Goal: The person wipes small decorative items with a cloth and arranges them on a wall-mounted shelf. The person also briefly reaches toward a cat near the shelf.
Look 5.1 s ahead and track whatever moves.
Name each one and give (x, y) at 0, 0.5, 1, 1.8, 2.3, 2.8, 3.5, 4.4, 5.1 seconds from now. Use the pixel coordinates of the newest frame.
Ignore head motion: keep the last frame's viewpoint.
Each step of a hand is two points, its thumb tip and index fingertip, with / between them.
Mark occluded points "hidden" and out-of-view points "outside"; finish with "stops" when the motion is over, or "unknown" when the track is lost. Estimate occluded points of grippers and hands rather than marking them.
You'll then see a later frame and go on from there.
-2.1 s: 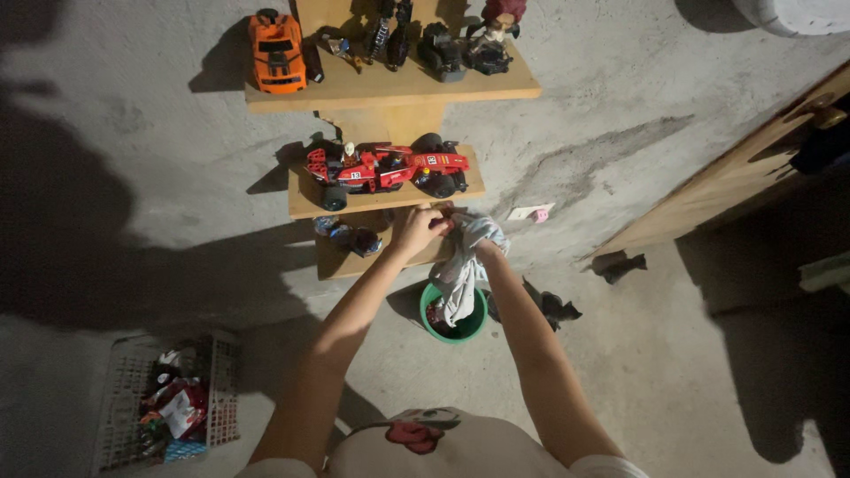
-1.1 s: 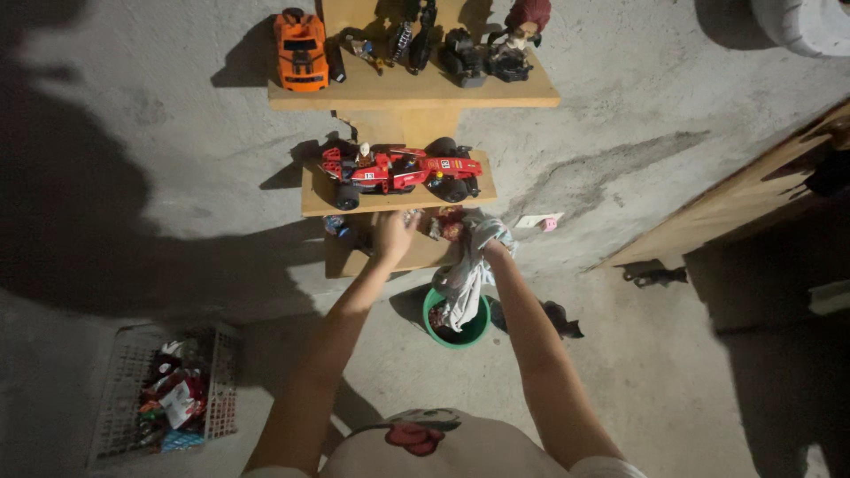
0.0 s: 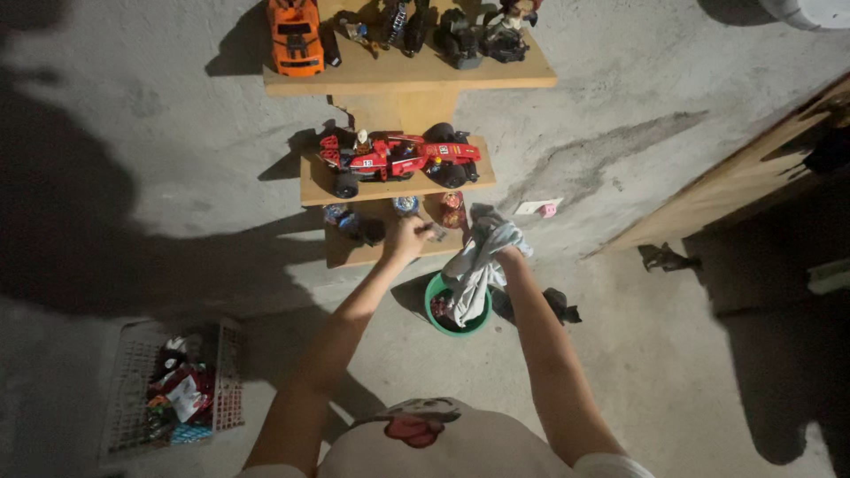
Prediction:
silver spinning top: (436, 232) (456, 238) stops
left hand: (434, 234)/(425, 230) (452, 239)/(444, 229) (449, 235)/(444, 228) (412, 197)/(404, 194) (398, 196)/(392, 190) (413, 193)/(403, 189) (414, 192)/(408, 189) (409, 190)/(401, 185) (404, 191)/(398, 188)
right hand: (479, 222)/(474, 211) (488, 227)/(487, 217) (490, 229)/(492, 220) (486, 220)/(485, 212) (475, 233)/(476, 220) (476, 249)/(480, 229) (475, 255)/(478, 231) (475, 251)/(477, 230) (478, 238)/(483, 215)

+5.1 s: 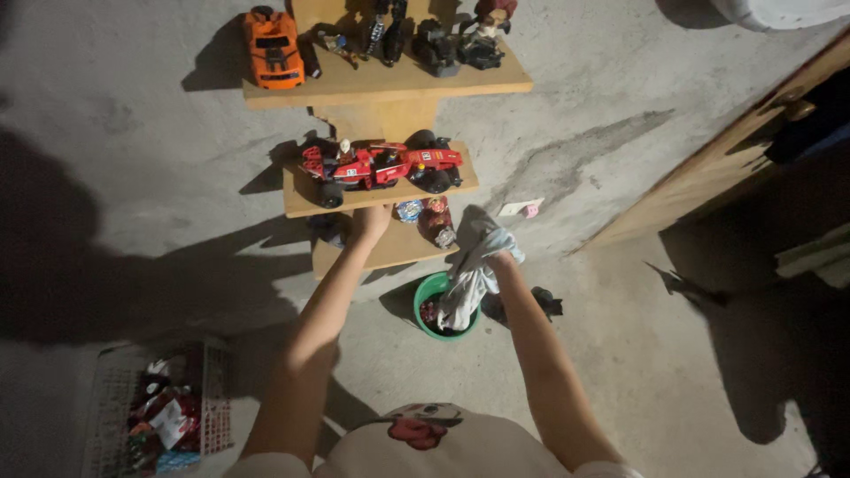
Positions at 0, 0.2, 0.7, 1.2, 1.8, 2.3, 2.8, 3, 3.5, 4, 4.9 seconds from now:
light grey-blue cloth: (475, 266) (476, 260) (470, 293) (468, 286) (430, 264) (429, 297) (447, 287) (449, 280) (444, 271) (435, 257) (430, 249)
dark blue and purple spinning top: hidden (368, 239) (366, 233) (377, 229) (410, 228) (409, 255) (427, 262) (426, 243) hidden hidden hidden
left hand: (391, 196)/(385, 193) (384, 219)/(381, 212) (366, 243)/(364, 216) (382, 235)/(374, 221) (413, 234)/(418, 227) (414, 254)/(413, 256) (428, 264)/(422, 274) (421, 253)/(416, 250) (428, 224)/(429, 228) (427, 210)/(431, 207) (406, 207)/(406, 201)
right hand: (466, 239)/(470, 216) (471, 233)/(475, 211) (467, 261)/(467, 247) (459, 259)/(456, 244) (416, 220)/(414, 205) (407, 272)/(409, 261) (421, 267)/(430, 255) (418, 287)/(416, 260) (425, 255)/(431, 225) (410, 222)/(411, 202) (411, 209)/(411, 199)

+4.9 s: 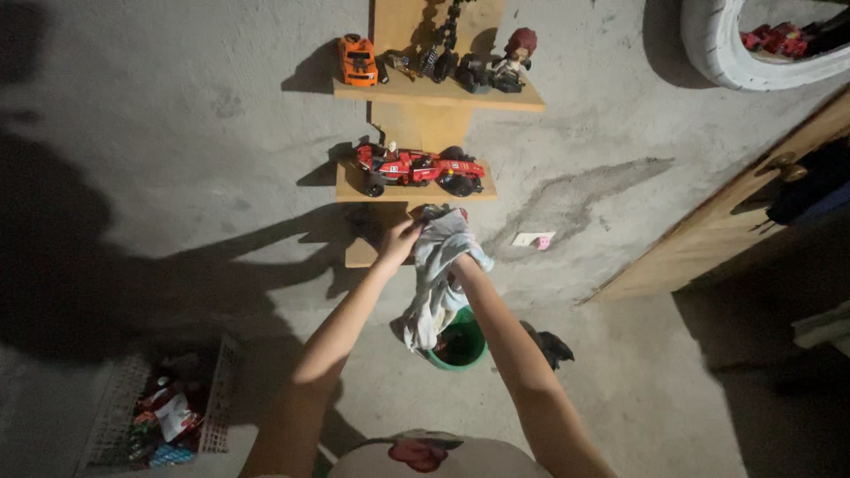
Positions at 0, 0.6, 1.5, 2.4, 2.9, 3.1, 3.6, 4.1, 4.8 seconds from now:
light grey-blue cloth: (440, 270) (437, 267) (436, 273) (428, 312) (425, 289) (426, 295) (427, 299) (417, 304) (413, 280)
bright blue spinning top: (371, 235) (371, 235) (371, 235) (371, 235) (371, 235) (371, 235) (371, 235) (367, 233) (394, 227)
left hand: (422, 226)/(423, 223) (431, 231)/(429, 219) (419, 235)/(415, 227) (397, 215)/(394, 206) (397, 216)/(390, 209) (398, 216)/(393, 207) (396, 214)/(389, 208) (369, 231)/(364, 226) (397, 233)/(396, 230)
right hand: (426, 230)/(427, 221) (420, 227)/(424, 210) (418, 243)/(426, 232) (419, 277)/(415, 256) (409, 283)/(407, 272) (411, 278)/(408, 268) (414, 274)/(409, 259) (400, 271)/(402, 258) (393, 265)/(396, 248)

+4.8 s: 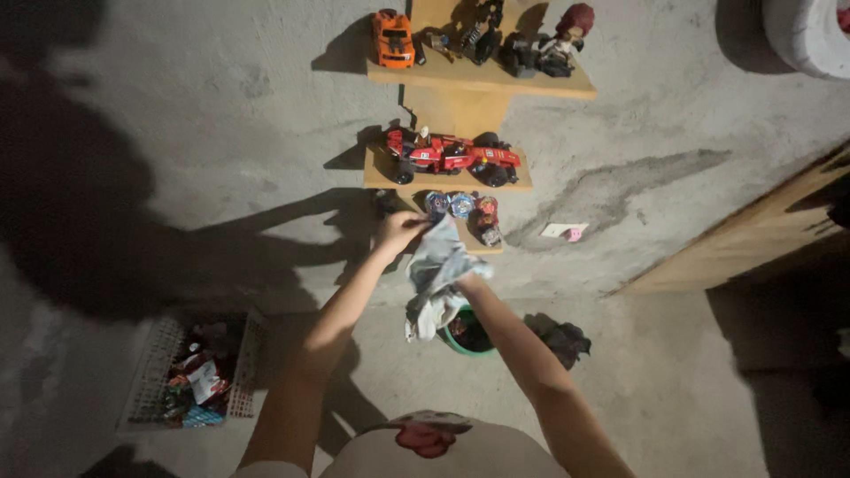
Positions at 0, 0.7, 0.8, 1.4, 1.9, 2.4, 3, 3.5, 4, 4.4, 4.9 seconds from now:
light grey-blue cloth: (440, 272) (460, 266) (460, 267) (446, 270) (455, 280) (448, 272) (481, 303) (495, 308) (503, 309) (495, 303) (493, 309)
bright blue spinning top: (426, 222) (444, 224) (443, 224) (435, 225) (427, 232) (429, 236) (447, 235) (456, 232) stops
left hand: (426, 224)/(426, 220) (439, 230)/(441, 225) (443, 233)/(446, 229) (430, 220)/(432, 213) (427, 238)/(423, 239) (426, 240)/(426, 230) (443, 235)/(441, 229) (450, 233)/(447, 225) (449, 233)/(446, 225) (441, 232)/(437, 228) (402, 229)/(397, 227)
right hand: (420, 256)/(424, 238) (438, 234)/(444, 224) (441, 232)/(449, 221) (439, 249)/(430, 228) (431, 246)/(428, 231) (435, 246)/(434, 238) (468, 270)/(467, 267) (497, 289)/(497, 278) (498, 278)/(494, 276) (487, 302)/(491, 267) (495, 264)/(506, 252)

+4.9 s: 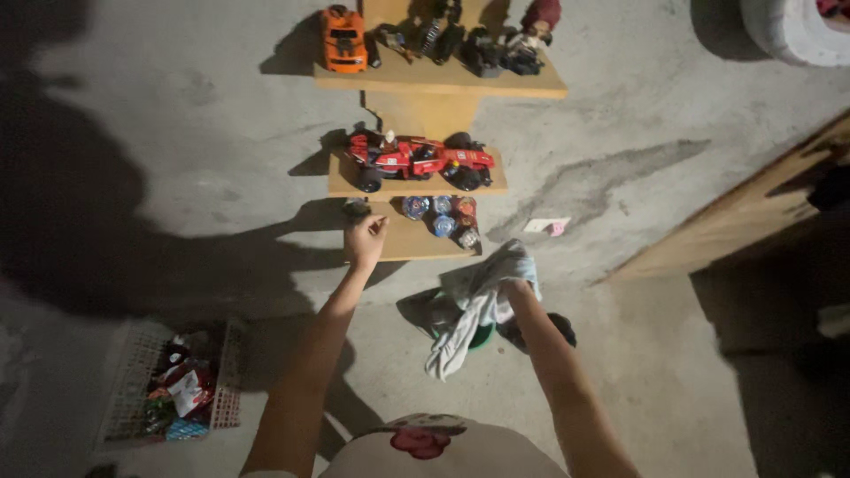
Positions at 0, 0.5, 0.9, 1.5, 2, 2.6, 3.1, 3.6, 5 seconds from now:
light grey-blue cloth: (483, 295) (497, 241) (488, 286) (473, 310) (419, 259) (442, 285) (426, 275) (438, 289) (432, 263)
grey-blue spinning top: (355, 208) (355, 208) (354, 210) (351, 214) (404, 232) (407, 247) (423, 246) (413, 261) (402, 252)
left hand: (387, 221)/(382, 219) (402, 221)/(397, 214) (364, 208)/(338, 195) (369, 214)/(355, 200) (401, 217)/(401, 218) (397, 230)/(405, 235) (413, 244)/(410, 228) (410, 240)/(412, 237) (399, 226)/(400, 222)
right hand: (482, 251)/(493, 237) (460, 238)/(465, 226) (485, 243)/(497, 237) (473, 314)/(475, 308) (398, 239)/(399, 230) (408, 245)/(406, 241) (408, 247)/(408, 241) (412, 256)/(411, 245) (411, 233)/(410, 222)

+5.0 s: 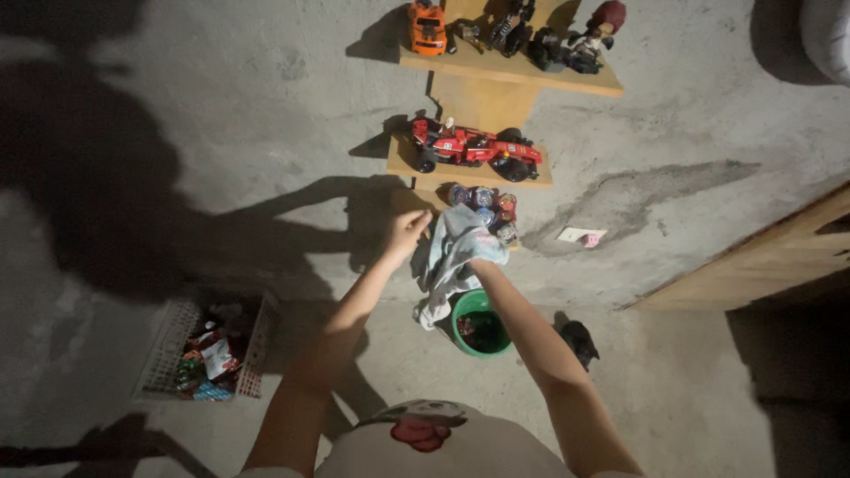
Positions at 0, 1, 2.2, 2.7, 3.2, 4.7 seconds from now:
light grey-blue cloth: (457, 256) (474, 251) (478, 265) (460, 267) (461, 258) (458, 280)
grey-blue spinning top: (433, 219) (446, 224) (455, 232) (442, 222) (435, 225) (420, 204)
left hand: (430, 216)/(432, 213) (446, 211)/(443, 220) (458, 220)/(457, 226) (439, 212)/(437, 206) (435, 217)/(433, 207) (422, 208)/(414, 206)
right hand: (441, 224)/(441, 214) (455, 218)/(449, 212) (458, 238)/(459, 226) (443, 229)/(444, 224) (431, 220)/(429, 222) (453, 228)/(467, 217)

